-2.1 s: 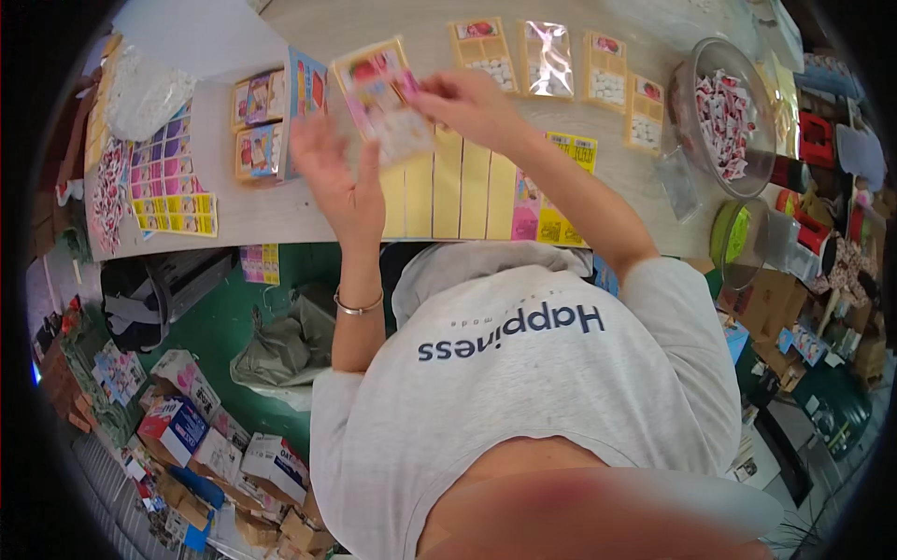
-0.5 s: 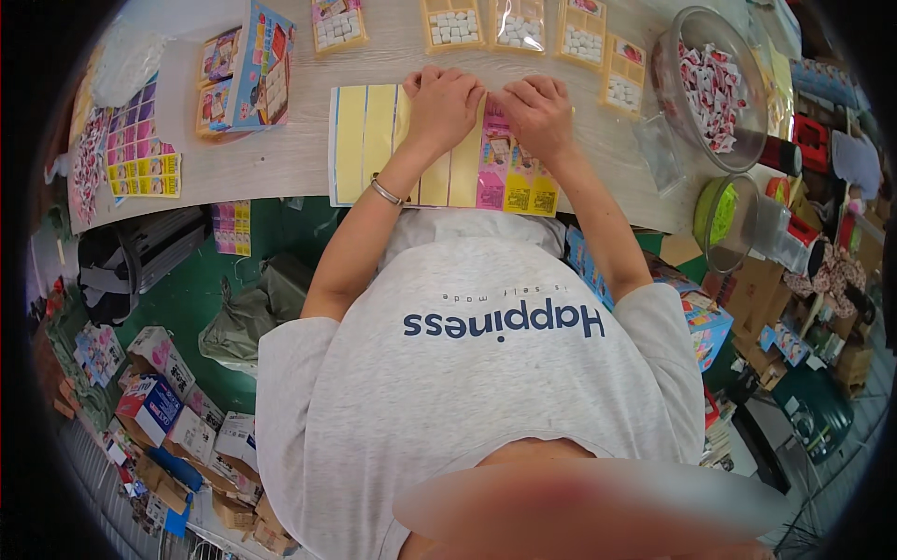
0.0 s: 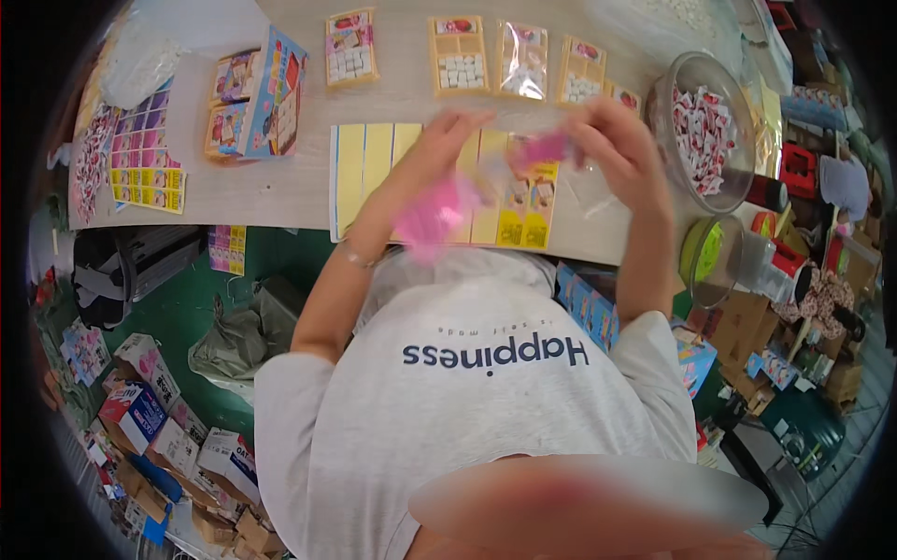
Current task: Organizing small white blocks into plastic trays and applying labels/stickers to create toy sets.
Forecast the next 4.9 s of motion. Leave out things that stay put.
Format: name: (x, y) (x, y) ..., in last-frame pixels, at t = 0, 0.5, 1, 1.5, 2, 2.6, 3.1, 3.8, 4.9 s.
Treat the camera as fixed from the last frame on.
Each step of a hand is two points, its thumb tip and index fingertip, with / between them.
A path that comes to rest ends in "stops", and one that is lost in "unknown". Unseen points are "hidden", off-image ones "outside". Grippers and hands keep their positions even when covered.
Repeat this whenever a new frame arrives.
yellow toy tray of white blocks: (458, 55) (458, 55) (458, 55) (466, 59) (462, 55) (491, 74) (452, 219) (451, 259) (352, 54)
pink label strip: (484, 175) (455, 37) (459, 41) (467, 43) (463, 42) (482, 76) (457, 208) (452, 240) (346, 42)
left hand: (470, 144)/(477, 113) (439, 41)/(429, 49) (450, 43)/(431, 49) (453, 46)/(426, 46) (455, 43)/(441, 43) (398, 92)/(372, 76) (437, 221)/(443, 202) (437, 256)/(444, 247) (503, 136)/(498, 132)
right hand: (577, 135)/(575, 141) (490, 37)/(505, 29) (497, 39)/(518, 25) (480, 44)/(510, 31) (486, 47)/(510, 31) (501, 86)/(501, 72) (513, 204)/(494, 188) (461, 212)/(470, 188) (517, 150)/(514, 132)

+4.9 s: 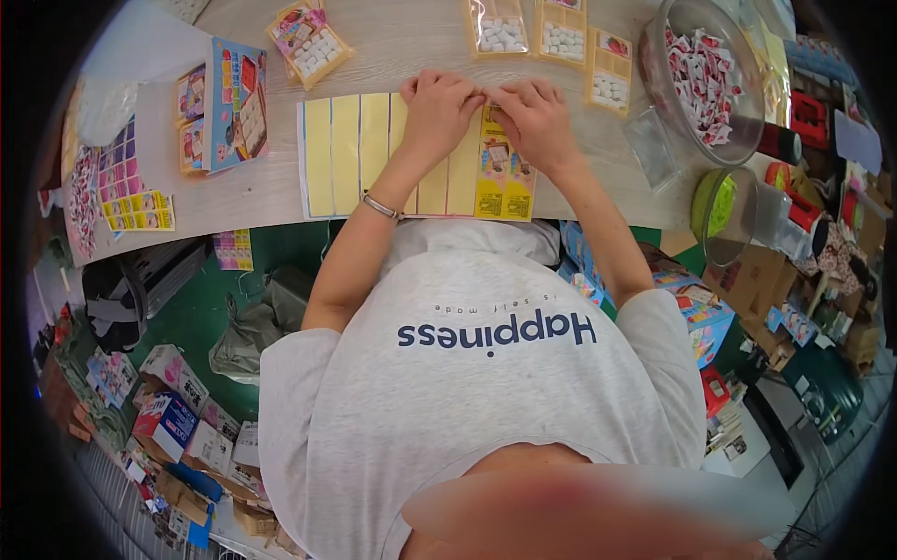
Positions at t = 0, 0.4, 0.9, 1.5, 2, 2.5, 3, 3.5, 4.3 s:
yellow toy tray of white blocks: (496, 20) (496, 20) (496, 20) (496, 20) (498, 11) (500, 13) (484, 19) (400, 126) (379, 194)
yellow label strip: (493, 160) (496, 157) (541, 117) (495, 12) (495, 10) (494, 9) (480, 33) hidden hidden
left hand: (481, 99)/(476, 95) (483, 92)/(478, 92) (491, 106)/(490, 73) (480, 9)/(460, 22) (478, 12)/(451, 12) (478, 7)/(451, 6) (435, 23)/outside (409, 140)/(403, 111) (390, 212)/(385, 184)
right hand: (498, 112)/(492, 92) (507, 116)/(500, 104) (614, 85)/(625, 79) (528, 7)/outside (509, 7)/outside (517, 6)/outside (496, 41)/(503, 13) (463, 121)/(458, 99) (446, 149)/(438, 120)

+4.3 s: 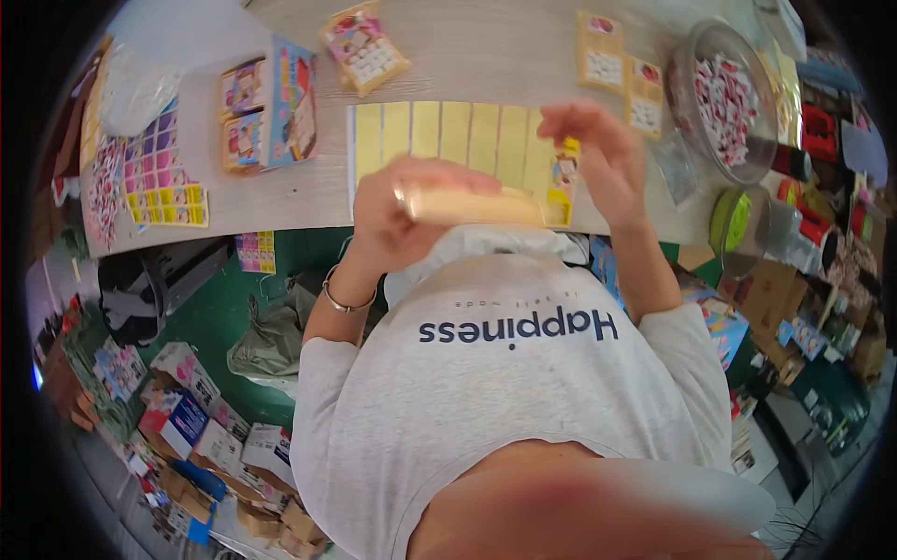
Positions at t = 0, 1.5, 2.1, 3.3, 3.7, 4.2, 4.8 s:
yellow toy tray of white blocks: (469, 204) (363, 45) stops
yellow toy tray of white blocks: (601, 52) (601, 52) (601, 52) (601, 52) (601, 52) (548, 34) (555, 35)
yellow label strip: (563, 174) (563, 174) (555, 171) (538, 21) (540, 27) (549, 26) (553, 25)
left hand: (467, 221)/(468, 195) (545, 125)/(538, 120) (533, 112)/(529, 114) (525, 22)/(509, 35) (527, 23)/(510, 33) (534, 28)/(511, 29) (540, 25)/(512, 26)
right hand: (518, 167)/(511, 140) (562, 131)/(560, 118) (564, 128)/(554, 116) (581, 21)/(587, 16) (583, 24)/(589, 19) (561, 29)/(594, 23) (562, 30)/(588, 25)

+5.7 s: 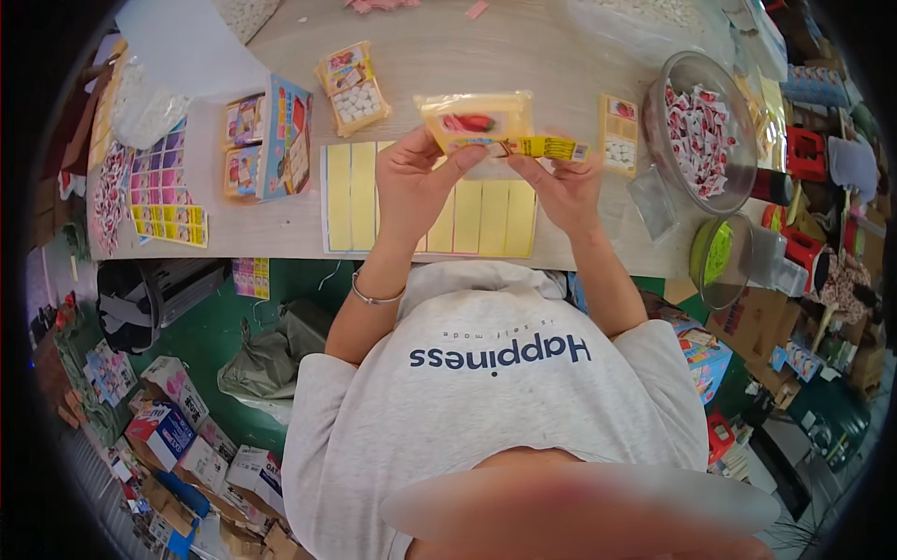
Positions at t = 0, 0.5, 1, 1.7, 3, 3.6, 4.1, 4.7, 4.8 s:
yellow toy tray of white blocks: (476, 129) (487, 287) (465, 269) (343, 81) (360, 88) (360, 88) (360, 88) hidden hidden
yellow label strip: (502, 147) (498, 279) (410, 163) (337, 73) (355, 78) (355, 78) (355, 78) hidden hidden
yellow label backing sheet: (429, 200) (429, 200) (429, 200) (429, 200) (215, 347) (235, 320) (259, 331) (283, 207) (265, 193)
left hand: (478, 154)/(471, 129) (471, 286)/(486, 277) (454, 267)/(443, 241) (357, 86)/(324, 74) (233, 342)/(241, 344) (254, 320)/(262, 330) (264, 349)/(265, 339) (272, 241)/(274, 246) (262, 223)/(261, 231)
right hand: (516, 161)/(517, 142) (516, 290)/(504, 270) (487, 245)/(485, 226) (419, 105)/(445, 81) (568, 251)/(579, 211) (632, 201)/(665, 187) (641, 205)/(665, 189) (317, 280)/(277, 268) (275, 277)/(235, 261)

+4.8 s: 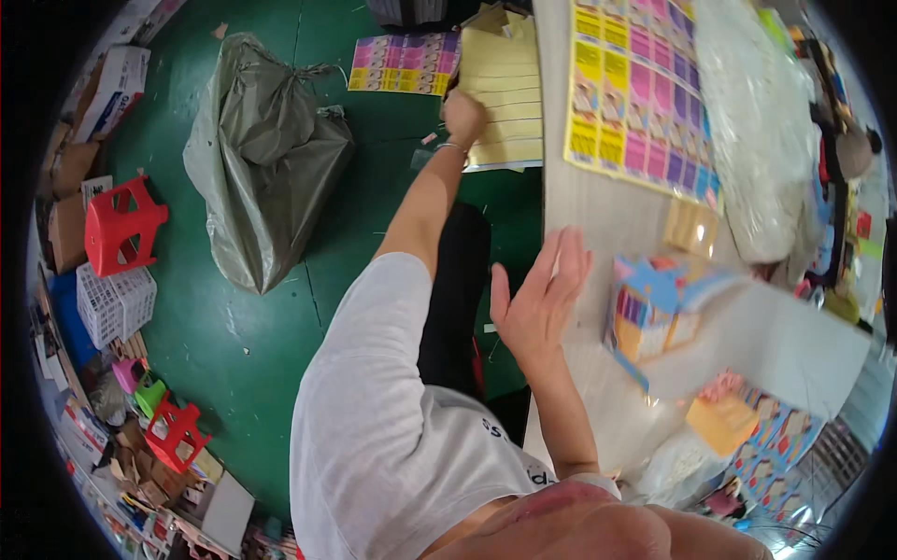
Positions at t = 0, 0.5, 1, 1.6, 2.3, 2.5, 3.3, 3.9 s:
yellow label backing sheet: (500, 98) (528, 87) (528, 87) (528, 87) hidden hidden hidden hidden
multicolored label sheet: (404, 63) (404, 63) (401, 68) (334, 71) (589, 536) (584, 540) (599, 555) outside
left hand: (476, 108)/(462, 102) (390, 98)/(367, 97) (373, 70)/(359, 61) (313, 136)/(308, 125) (320, 470)/(522, 415) (541, 535)/(609, 478) (637, 433)/(650, 429) (639, 483)/(659, 483)
right hand: (501, 269)/(549, 231) (553, 228)/(598, 178) (582, 262)/(632, 223) (548, 225)/(592, 180) (612, 548)/(630, 544) (584, 551)/(600, 548) (574, 550)/(602, 555) outside

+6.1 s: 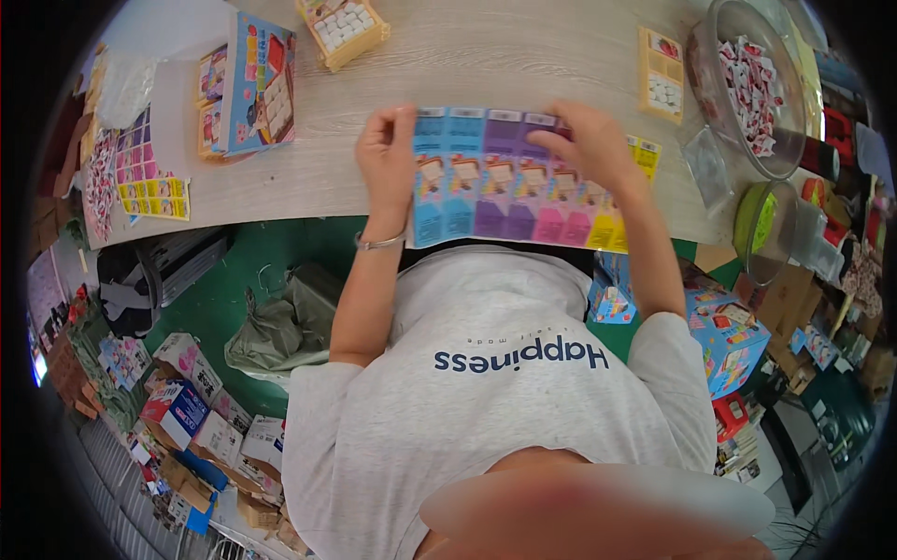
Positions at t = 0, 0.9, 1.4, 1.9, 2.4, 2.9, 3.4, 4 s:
yellow toy tray of white blocks: (662, 76) (664, 70) (517, 26) (523, 27) (523, 27) (523, 27) (523, 27) (535, 35)
multicolored label sheet: (526, 179) (527, 175) (502, 165) (510, 166) stops
blue label strip: (429, 176) (412, 177) (420, 171) (425, 171) (567, 145) (524, 17) (525, 20) (539, 24)
left hand: (415, 107)/(420, 111) (480, 132)/(456, 96) (407, 124)/(392, 121) (408, 109)/(420, 115) (412, 99)/(390, 74) (500, 15)/(480, 28) (501, 20)/(465, 30) (514, 30)/(486, 18)
right hand: (533, 125)/(538, 120) (647, 82)/(678, 87) (480, 59)/(510, 25) (432, 121)/(416, 109) (613, 71)/(623, 63) (563, 9)/(581, 1) (549, 16)/(574, 6) (548, 25)/outside

